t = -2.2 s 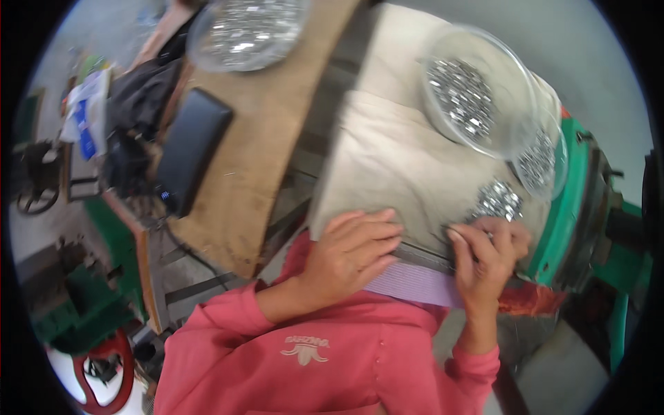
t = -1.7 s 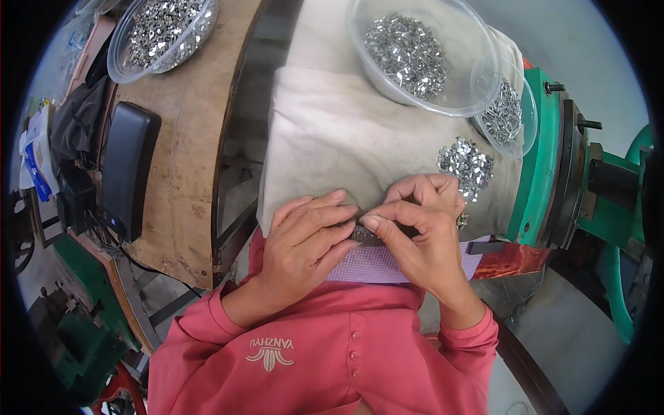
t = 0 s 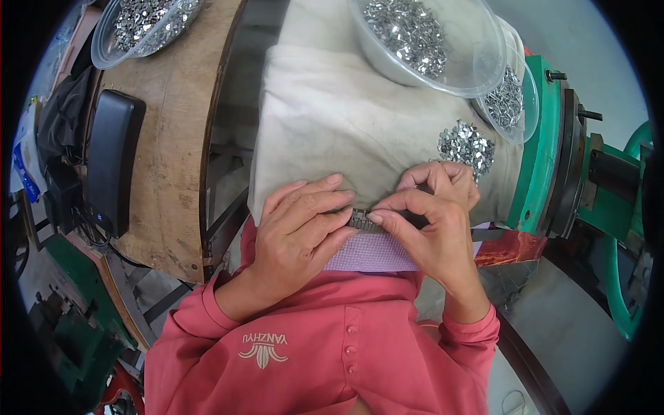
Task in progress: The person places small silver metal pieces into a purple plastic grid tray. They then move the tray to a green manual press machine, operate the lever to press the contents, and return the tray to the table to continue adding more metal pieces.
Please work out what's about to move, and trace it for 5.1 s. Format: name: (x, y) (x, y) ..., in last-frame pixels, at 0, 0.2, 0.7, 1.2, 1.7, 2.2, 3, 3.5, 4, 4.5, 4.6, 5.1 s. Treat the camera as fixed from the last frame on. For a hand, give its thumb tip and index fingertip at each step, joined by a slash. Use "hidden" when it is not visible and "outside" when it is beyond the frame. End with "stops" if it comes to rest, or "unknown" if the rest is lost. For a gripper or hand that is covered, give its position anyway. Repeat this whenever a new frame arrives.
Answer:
slotted dark metal jig bar: (364, 221) (371, 222) (371, 222) (372, 222) (376, 223) (376, 224) (359, 222) (366, 220) (376, 227) (364, 234) (362, 234) (385, 230)
right hand: (373, 221)/(383, 209) (386, 224)/(393, 212) (387, 224)/(394, 210) (398, 226)/(402, 214) (406, 228)/(411, 215) (414, 229)/(412, 217) (370, 219)/(375, 205) (376, 218)/(382, 208) (395, 212)/(400, 200) (372, 218)/(370, 209) (371, 217)/(370, 208) (445, 211)/(446, 207)

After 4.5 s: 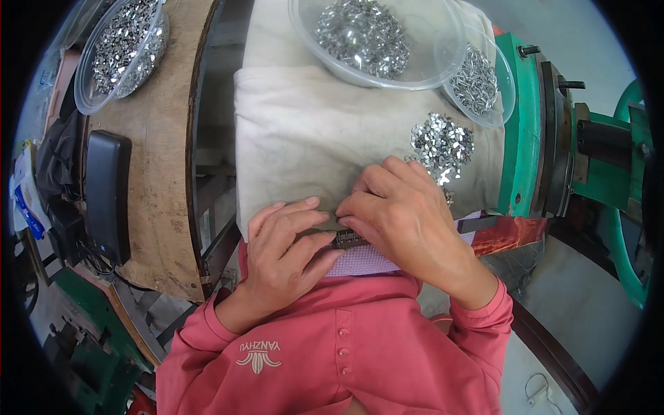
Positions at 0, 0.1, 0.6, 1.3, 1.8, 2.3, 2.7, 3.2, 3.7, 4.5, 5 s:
slotted dark metal jig bar: (352, 239) (350, 239) (372, 232) stops
right hand: (356, 222)/(352, 214) (356, 221)/(352, 213) (429, 207)/(430, 202) (412, 221)/(415, 207) (406, 199)/(411, 185) (410, 191)/(413, 182) (413, 196)/(413, 183) (410, 192)/(413, 184) (435, 202)/(439, 198) (410, 227)/(418, 219) (419, 227)/(421, 216)

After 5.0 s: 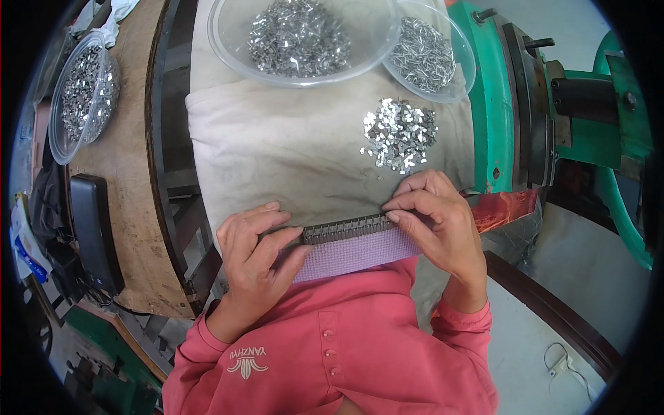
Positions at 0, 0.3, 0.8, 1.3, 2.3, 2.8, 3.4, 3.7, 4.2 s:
right hand: (392, 219)/(393, 207) (399, 213)/(398, 203) (393, 195)/(395, 185) (377, 177)/(366, 168) (436, 189)/(446, 178) (418, 218)/(432, 210) (419, 220)/(432, 212) (416, 217)/(428, 208) (442, 223)/(455, 217)

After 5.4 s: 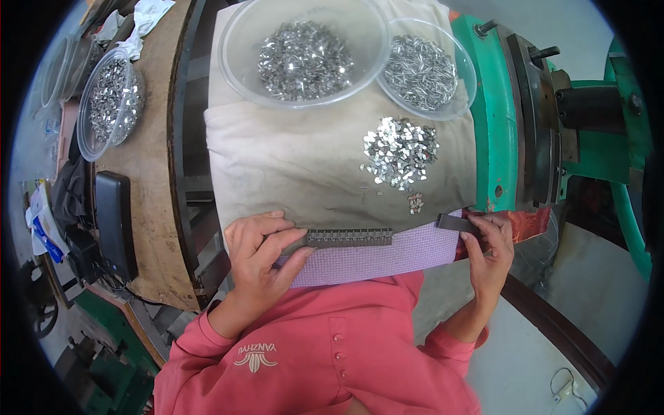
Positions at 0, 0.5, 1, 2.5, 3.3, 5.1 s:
slotted dark metal jig bar: (347, 238) (347, 238) (338, 241) (348, 238) (344, 251) (365, 265)
flat metal cover strip: (460, 224) (431, 239) (358, 241) (349, 240) (345, 250) (372, 266)
left hand: (305, 252)/(299, 234) (306, 253)/(301, 234) (291, 246)/(288, 231) (304, 249)/(296, 244) (302, 263)/(305, 248) (310, 275)/(315, 265)
right hand: (463, 236)/(472, 218) (435, 253)/(448, 233) (383, 253)/(387, 232) (386, 247)/(395, 221) (380, 258)/(388, 241) (401, 267)/(417, 253)

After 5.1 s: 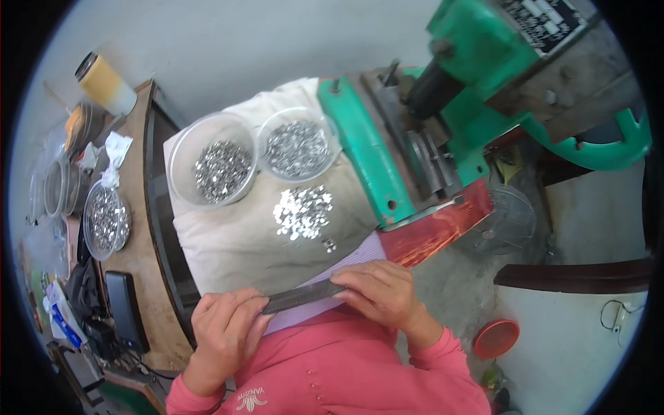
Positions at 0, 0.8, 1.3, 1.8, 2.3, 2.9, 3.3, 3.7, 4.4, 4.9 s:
slotted dark metal jig bar: (301, 298) (445, 188) (444, 195) (445, 201) (439, 201) (423, 153) (425, 150) (427, 155) (434, 162) (429, 161)
flat metal cover strip: (301, 295) (447, 188) (447, 197) (447, 204) (440, 203) (424, 152) (426, 148) (428, 153) (435, 161) (430, 159)
green press handwheel: (586, 130) (586, 130) (586, 130) (586, 130) (586, 130) (586, 130) (586, 130) (586, 130) (586, 130) (627, 127)
left hand: (266, 316)/(261, 304) (427, 162)/(422, 157) (429, 168)/(426, 162) (430, 171)/(426, 166) (424, 188)/(425, 178) (411, 196)/(436, 172) (414, 194)/(436, 171) (412, 197)/(438, 171) (417, 200)/(405, 133) (421, 195)/(404, 132)
right hand: (336, 294)/(338, 277) (446, 214)/(462, 208) (445, 220)/(461, 217) (444, 224)/(460, 223) (431, 213)/(447, 211) (427, 203)/(445, 196) (451, 161)/(446, 152) (447, 152)/(440, 150) (605, 173)/(606, 169) unknown

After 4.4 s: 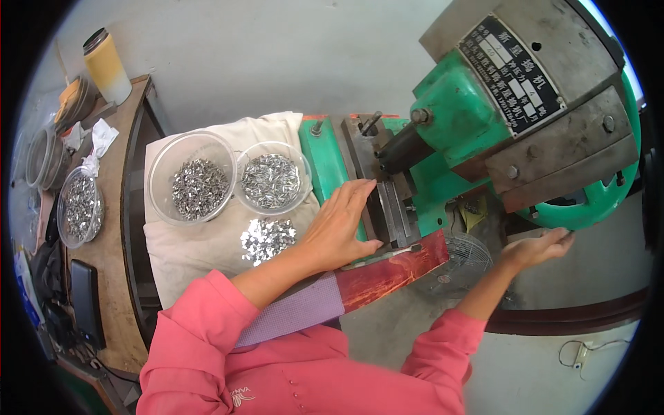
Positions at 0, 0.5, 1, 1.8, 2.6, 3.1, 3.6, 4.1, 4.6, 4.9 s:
slotted dark metal jig bar: (393, 211) (389, 208) (387, 187) (391, 182) (388, 179) (384, 185) (379, 213) (383, 214) stops
flat metal cover strip: (394, 210) (390, 207) (388, 186) (392, 181) (389, 178) (385, 184) (380, 212) (385, 214) stops
green press handwheel: (593, 187) (591, 187) (593, 189) (597, 189) (595, 203) (590, 202) (585, 190) stops
sliding steel die block: (388, 213) (383, 210) (386, 188) (388, 182) (385, 180) (382, 184) (375, 214) stops
left hand: (373, 243)/(371, 181) (377, 239)/(369, 180) (380, 213)/(368, 155) (382, 203)/(366, 146) (379, 204)/(363, 146) (379, 207)/(364, 150) (371, 245)/(361, 185) (367, 249)/(368, 177) (372, 250)/(373, 179) (369, 238)/(379, 179)
right hand: (562, 228)/(566, 223) (614, 187)/(602, 184) (635, 133)/(631, 125) (606, 201)/(594, 194) (628, 167)/(622, 166) (613, 185)/(604, 184) (611, 188)/(598, 187) (409, 201)/(405, 204) (408, 215)/(412, 214) (387, 241)/(402, 250)

